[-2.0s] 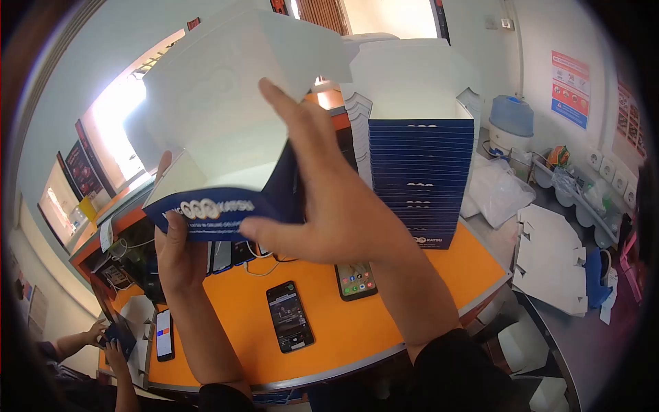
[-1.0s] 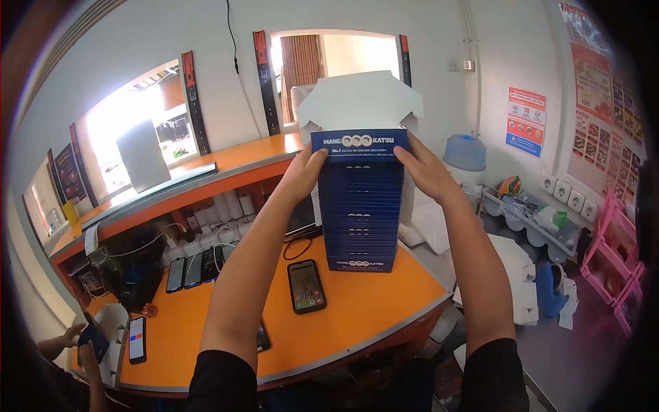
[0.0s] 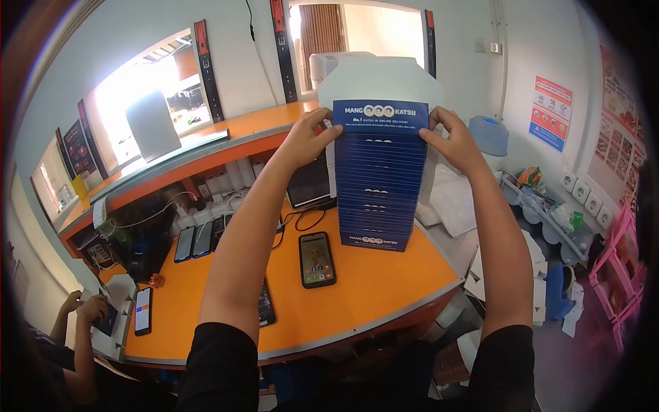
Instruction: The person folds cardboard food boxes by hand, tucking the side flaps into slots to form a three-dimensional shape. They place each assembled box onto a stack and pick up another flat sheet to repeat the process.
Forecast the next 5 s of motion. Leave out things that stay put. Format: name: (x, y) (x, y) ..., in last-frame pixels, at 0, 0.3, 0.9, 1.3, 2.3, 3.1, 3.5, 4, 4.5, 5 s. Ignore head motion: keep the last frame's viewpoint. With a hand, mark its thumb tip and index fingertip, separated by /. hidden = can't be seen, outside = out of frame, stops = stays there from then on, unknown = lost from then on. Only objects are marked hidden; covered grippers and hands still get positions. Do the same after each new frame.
blue and white cardboard food box: (380, 103) (386, 105) (386, 109) (388, 112) (388, 115) (390, 111) (392, 113) (389, 111) stops
left hand: (343, 128)/(333, 126) (349, 132)/(339, 132) (348, 132)/(340, 129) (347, 132)/(351, 109) (347, 132)/(355, 119) (352, 127)/(352, 108) (354, 128)/(354, 121) (355, 124)/(347, 124) (352, 128)/(344, 121) (348, 107)/(347, 131)
right hand: (420, 132)/(431, 130) (429, 135)/(438, 136) (433, 137)/(442, 139) (432, 131)/(423, 114) (431, 129)/(427, 119) (431, 124)/(431, 121) (436, 128)/(437, 128) (434, 121)/(436, 123) (426, 140)/(432, 136) (433, 117)/(425, 122)

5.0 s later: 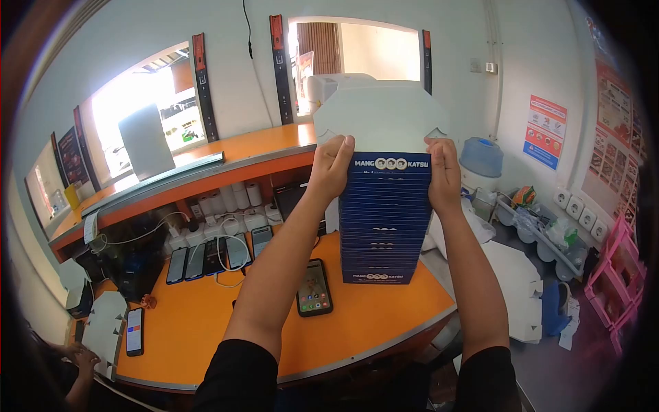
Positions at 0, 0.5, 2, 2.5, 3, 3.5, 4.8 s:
blue and white cardboard food box: (388, 144) (389, 149) (424, 158) (392, 153) (422, 228) (451, 268) (417, 181)
stack of nested blue food boxes: (384, 224) (384, 224) (421, 247) (402, 248) (381, 291) (394, 313) (412, 269)
left hand: (349, 136)/(347, 159) (355, 145)/(346, 162) (395, 217)/(381, 183) (378, 237)/(378, 199) (362, 308)/(363, 282) (373, 345)/(371, 324) (398, 207)/(385, 201)
right hand: (435, 147)/(426, 151) (438, 155)/(431, 163) (392, 195)/(389, 179) (408, 210)/(398, 195) (414, 341)/(388, 313) (426, 369)/(403, 349) (471, 196)/(472, 197)

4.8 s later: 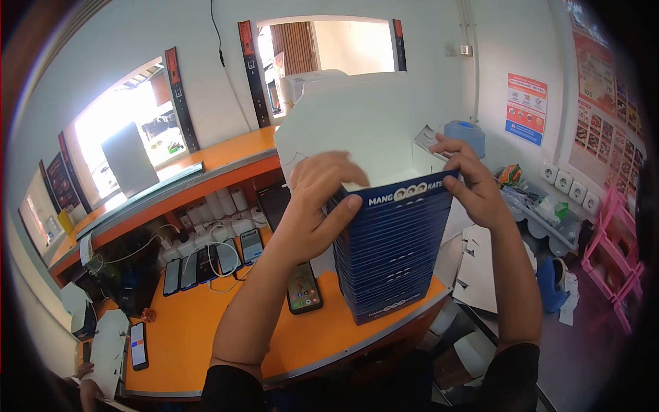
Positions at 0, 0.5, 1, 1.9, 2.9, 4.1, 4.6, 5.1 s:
blue and white cardboard food box: (383, 170) (390, 177) (383, 151) (373, 145) (371, 154) (375, 159) stops
left hand: (363, 198)/(352, 194) (363, 192)/(344, 207) (337, 139)/(341, 166) (312, 147)/(328, 169) (333, 191)/(319, 166) (313, 200)/(304, 190) (330, 216)/(314, 205) (333, 213)/(311, 211)
right hand: (443, 179)/(445, 181) (456, 191)/(458, 200) (452, 151)/(438, 156) (440, 132)/(424, 136) (435, 192)/(444, 187) (443, 193)/(449, 186) stops

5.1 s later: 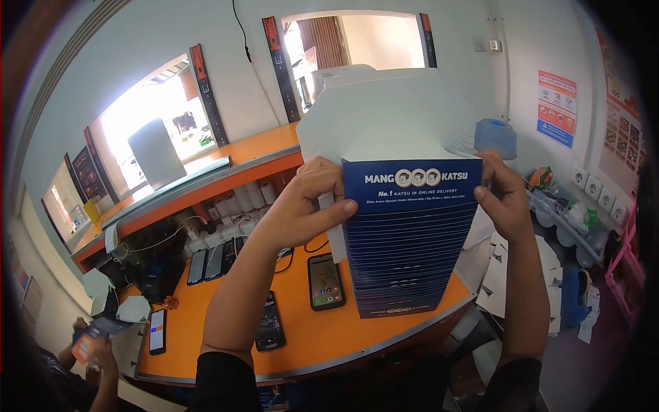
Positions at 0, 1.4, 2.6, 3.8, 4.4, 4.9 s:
blue and white cardboard food box: (407, 157) (400, 172) (402, 176) (394, 173) (390, 170) (388, 170)
left hand: (357, 213)/(335, 209) (371, 202)/(348, 193) (354, 185)/(344, 203) (335, 234)/(342, 206) (336, 250)/(335, 209) (332, 272)/(338, 233)
right hand: (475, 193)/(482, 191) (459, 202)/(463, 190) (478, 167)/(468, 190) (472, 208)/(447, 196) (467, 208)/(440, 207) (460, 249)/(435, 234)

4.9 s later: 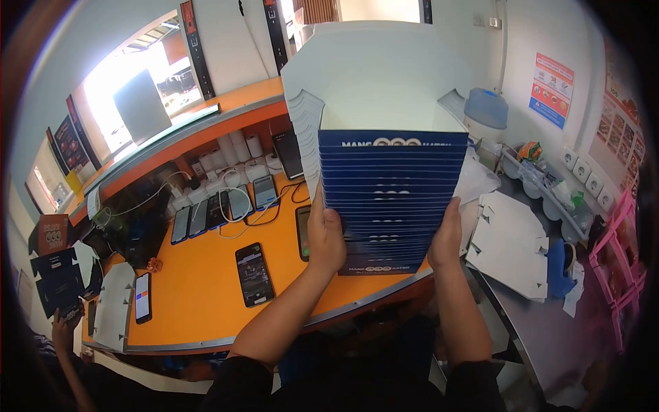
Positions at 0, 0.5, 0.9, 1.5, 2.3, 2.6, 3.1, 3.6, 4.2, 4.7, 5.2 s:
blue and white cardboard food box: (387, 111) (386, 111) (386, 109) (386, 104) (399, 98) (392, 85) (388, 79) stops
stack of nested blue food boxes: (389, 204) (387, 203) (387, 202) (386, 201) (400, 193) (397, 173) (391, 163) stops
foldable cardboard box sheet with orange lid: (508, 245) (508, 245) (508, 245) (508, 245) (508, 245) (508, 245) (508, 245) (519, 238) (554, 206) (521, 65) (225, 114)
left hand: (329, 210)/(332, 175) (326, 215)/(330, 177) (334, 234)/(333, 195) (335, 227)/(329, 194) (367, 236)/(343, 198) (366, 227)/(349, 185) (374, 241)/(353, 195) (372, 245)/(376, 203) (363, 236)/(364, 203) (374, 208)/(388, 166) (177, 141)/(225, 115)
right hand: (455, 196)/(429, 182) (456, 199)/(432, 182) (440, 231)/(427, 208) (440, 228)/(427, 208) (443, 223)/(431, 206) (433, 208)/(430, 196) (475, 276)/(483, 250) (485, 257)/(485, 249) (569, 223)/(566, 226) (548, 173)/(531, 148) (204, 205)/(215, 203)

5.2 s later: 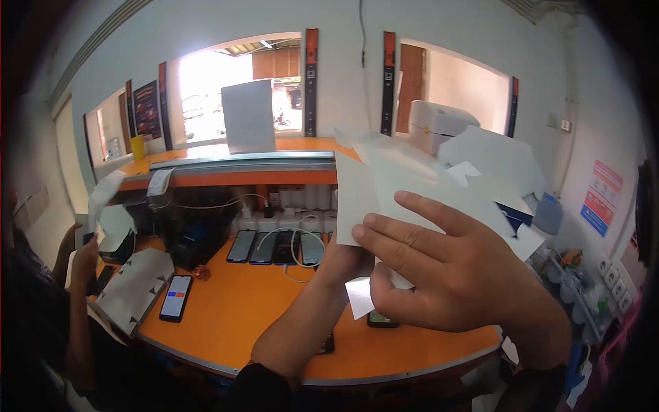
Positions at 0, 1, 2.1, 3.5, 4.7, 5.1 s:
foldable cardboard box sheet with orange lid: (422, 196) (291, 124) (340, 147) (416, 171) (413, 168) (406, 172)
left hand: (345, 191)/(386, 182) (341, 176)/(324, 163) (390, 202)/(320, 161) (405, 245)/(397, 176) (403, 240)/(391, 170) (400, 232)/(385, 163)
right hand: (388, 274)/(404, 277) (378, 191)/(384, 189) (392, 196)/(400, 188) (435, 198)/(444, 174) (426, 206)/(430, 181) (414, 207)/(419, 184)

